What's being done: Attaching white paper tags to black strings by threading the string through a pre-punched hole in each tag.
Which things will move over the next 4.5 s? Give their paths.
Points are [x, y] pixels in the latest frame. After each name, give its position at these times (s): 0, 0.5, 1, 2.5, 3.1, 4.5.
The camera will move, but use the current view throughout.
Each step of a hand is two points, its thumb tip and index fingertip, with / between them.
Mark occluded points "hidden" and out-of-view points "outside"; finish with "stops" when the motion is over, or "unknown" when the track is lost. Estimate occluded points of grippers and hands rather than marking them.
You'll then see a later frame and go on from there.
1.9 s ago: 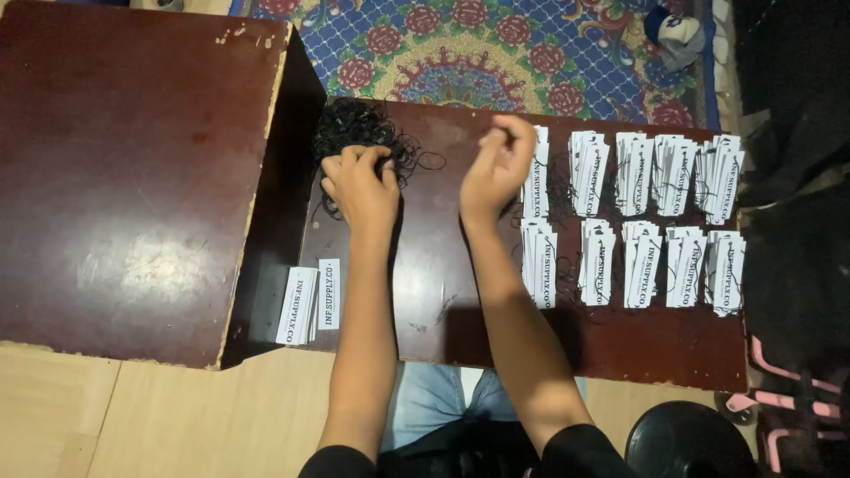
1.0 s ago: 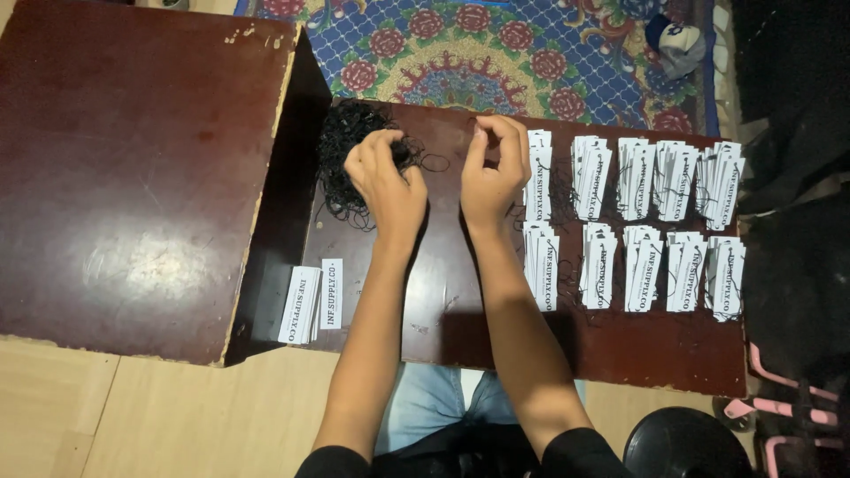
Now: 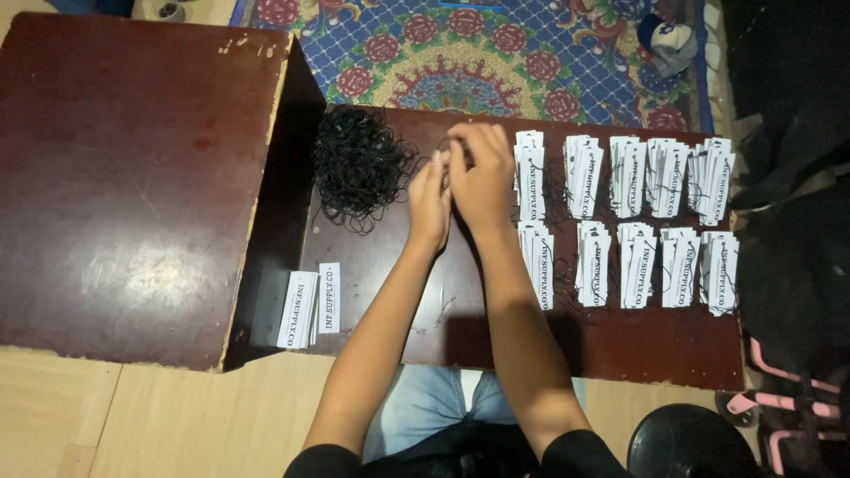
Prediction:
white paper tag: [297, 309] [297, 309] [297, 309] [407, 181] [463, 173] [449, 159]
black string: [445, 146] [458, 137] [469, 130] hidden hidden [438, 136]
left hand: [441, 157]/[460, 151] [433, 153]/[442, 154] [461, 138]/[477, 141] [439, 124]/[449, 120] [454, 148]/[462, 142] [430, 133]/[435, 135]
right hand: [454, 142]/[449, 137] [467, 227]/[456, 225] [372, 241]/[370, 226] [410, 159]/[426, 139] [470, 153]/[476, 142] [449, 163]/[449, 176]

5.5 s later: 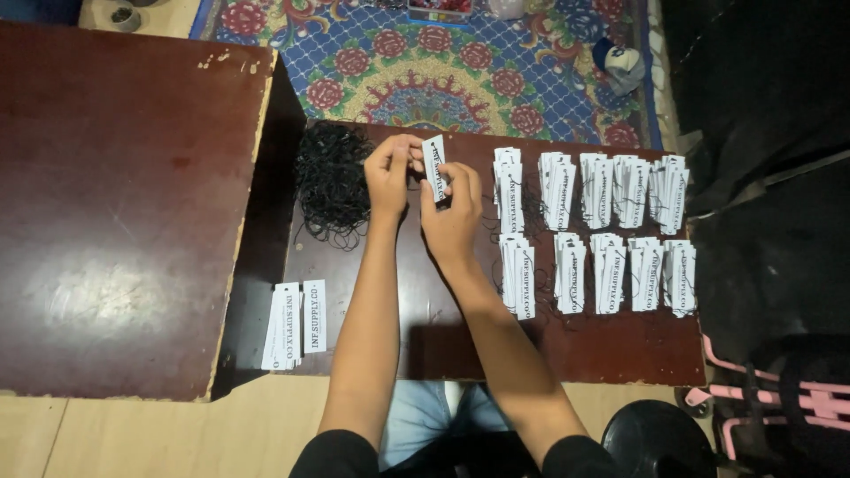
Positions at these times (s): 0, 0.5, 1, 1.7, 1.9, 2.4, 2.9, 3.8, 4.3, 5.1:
white paper tag: [436, 169] [598, 240] [615, 269] stops
left hand: [405, 139]/[421, 143] [430, 141]/[438, 139] [441, 148]/[449, 152] [443, 150]/[450, 155] [444, 149]/[450, 155] [476, 182]/[474, 183] [471, 174]/[473, 182] [473, 174]/[475, 179] [468, 167]/[472, 171] [461, 172]/[467, 174]
right hand: [425, 180]/[438, 171] [580, 253]/[597, 243] [610, 286]/[625, 276] [598, 276]/[615, 269] [603, 274]/[615, 268] [444, 237]/[447, 223] [355, 172]/[350, 167] [368, 161]/[361, 156] [355, 168]/[361, 161] [456, 172]/[456, 179]

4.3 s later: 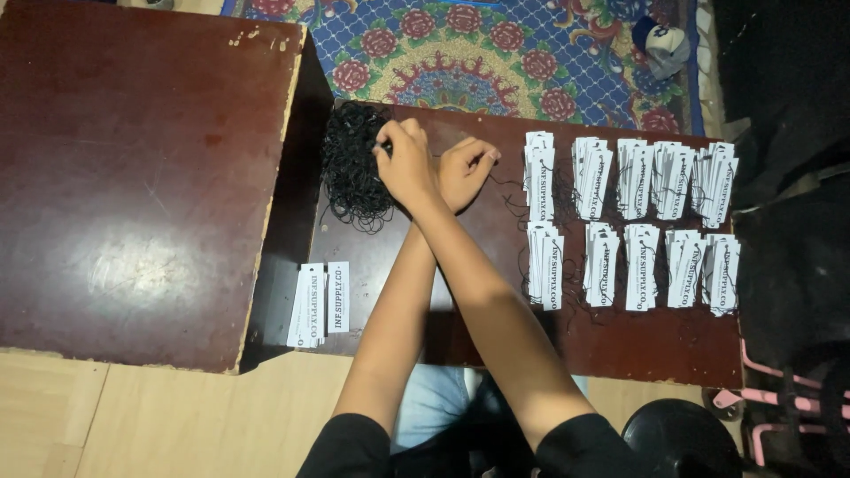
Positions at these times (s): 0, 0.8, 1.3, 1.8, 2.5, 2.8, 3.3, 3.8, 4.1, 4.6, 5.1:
white paper tag: [311, 304] [311, 304] [311, 304] [311, 304] [311, 304] [311, 304] [460, 165] [484, 177] [489, 174] stops
black string: hidden [447, 161] [466, 149] [434, 178] [479, 181] [477, 185] hidden hidden hidden hidden hidden
left hand: [492, 152]/[496, 156] [486, 156]/[491, 159] [447, 135]/[457, 141] [370, 120]/[384, 124] [478, 143]/[484, 145] [476, 142]/[481, 152] [470, 146]/[462, 157] [461, 138]/[463, 159] [483, 153]/[487, 150] [480, 149]/[490, 155] [481, 158]/[495, 150]
right hand: [378, 150]/[383, 143] [480, 156]/[480, 164] [492, 144]/[487, 148] [493, 146]/[486, 152] [341, 216]/[340, 223] [313, 303]/[310, 264] [462, 151]/[463, 124] [487, 167]/[511, 154] [488, 162]/[497, 148] [479, 158]/[487, 143] [487, 156]/[492, 144]

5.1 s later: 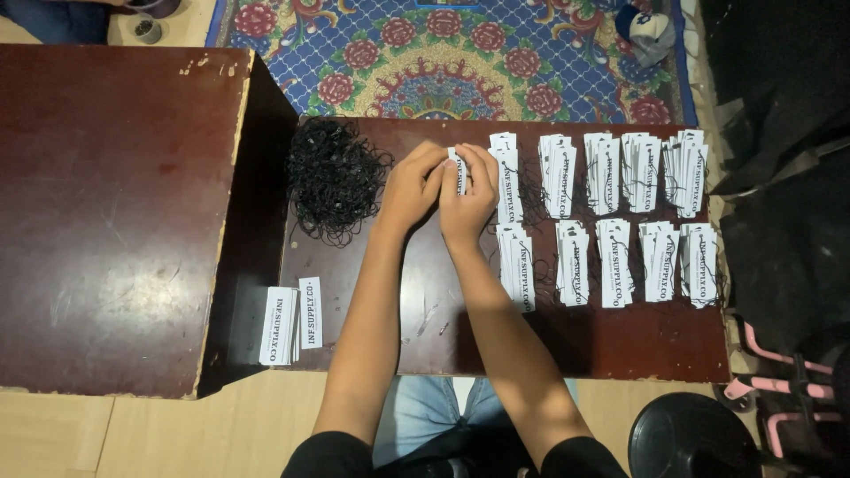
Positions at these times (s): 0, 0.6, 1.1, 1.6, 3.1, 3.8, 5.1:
white paper tag: [457, 178] [456, 176] [452, 177] [442, 181] [429, 163] hidden [706, 260]
black string: hidden hidden hidden [448, 154] [426, 143] hidden hidden
left hand: [445, 164]/[458, 155] [446, 162]/[455, 162] [446, 159]/[457, 150] [427, 143]/[441, 150] [422, 132]/[418, 131] [443, 142]/[447, 154] [444, 144]/[449, 161]
right hand: [451, 162]/[454, 150] [450, 162]/[460, 145] [449, 159]/[448, 154] [466, 157]/[458, 157] [420, 179]/[437, 162] [589, 222]/[623, 217] [700, 267]/[719, 263]

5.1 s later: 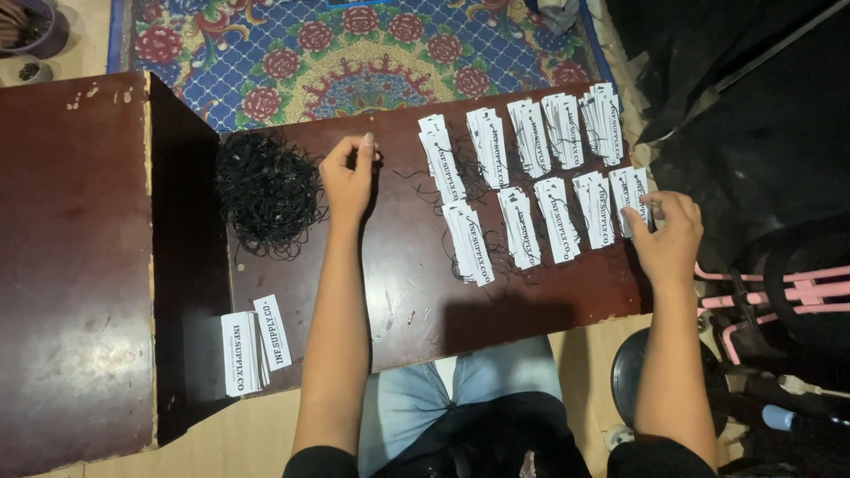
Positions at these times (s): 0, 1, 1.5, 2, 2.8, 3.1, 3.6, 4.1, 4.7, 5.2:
black string: hidden hidden hidden hidden [325, 196] [330, 195] [337, 197] [336, 182] [347, 182] [319, 178]
left hand: [367, 137]/[376, 153] [369, 135]/[377, 148] [374, 136]/[381, 149] [323, 136]/[319, 123] [280, 171]/[276, 166] [285, 167]/[286, 160] [292, 157]/[295, 149] [332, 179]/[339, 159] [337, 180]/[343, 191] [287, 158]/[293, 155]
right hand: [628, 210]/[643, 202] [583, 205]/[605, 200] [579, 189]/[602, 193] [362, 228]/[358, 206] [343, 197]/[340, 185] [352, 191]/[346, 180] [357, 189]/[351, 181] [345, 199]/[336, 179] [363, 179]/[356, 177] [344, 208]/[337, 214]

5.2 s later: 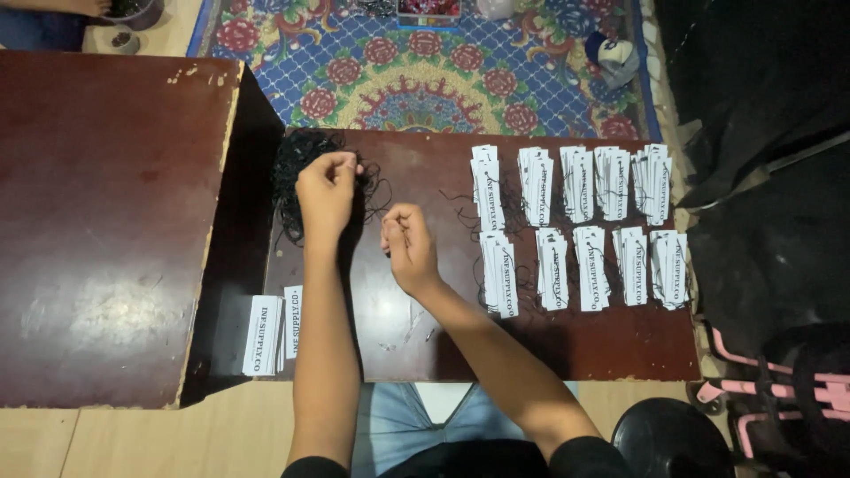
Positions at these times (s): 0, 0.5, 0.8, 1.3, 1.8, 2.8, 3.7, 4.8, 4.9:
white paper tag: [262, 335] [262, 335] [262, 335] [262, 335] [262, 335] [262, 315] [435, 196] stops
black string: [373, 186] hidden hidden hidden [418, 202] [417, 198] hidden hidden hidden
left hand: [348, 163]/[354, 160] [339, 149]/[332, 129] [393, 158]/[393, 150] [400, 159]/[396, 148] [419, 169]/[415, 157] [418, 171]/[412, 161] [420, 181]/[418, 147] [424, 188]/[437, 149] [430, 190]/[443, 153]
right hand: [393, 219]/[386, 224] [402, 212]/[397, 217] [384, 216]/[386, 219] [394, 204]/[393, 211] [258, 316]/[272, 287] [255, 296]/[247, 278] [427, 184]/[435, 178] [436, 185]/[435, 185] [440, 184]/[440, 185]

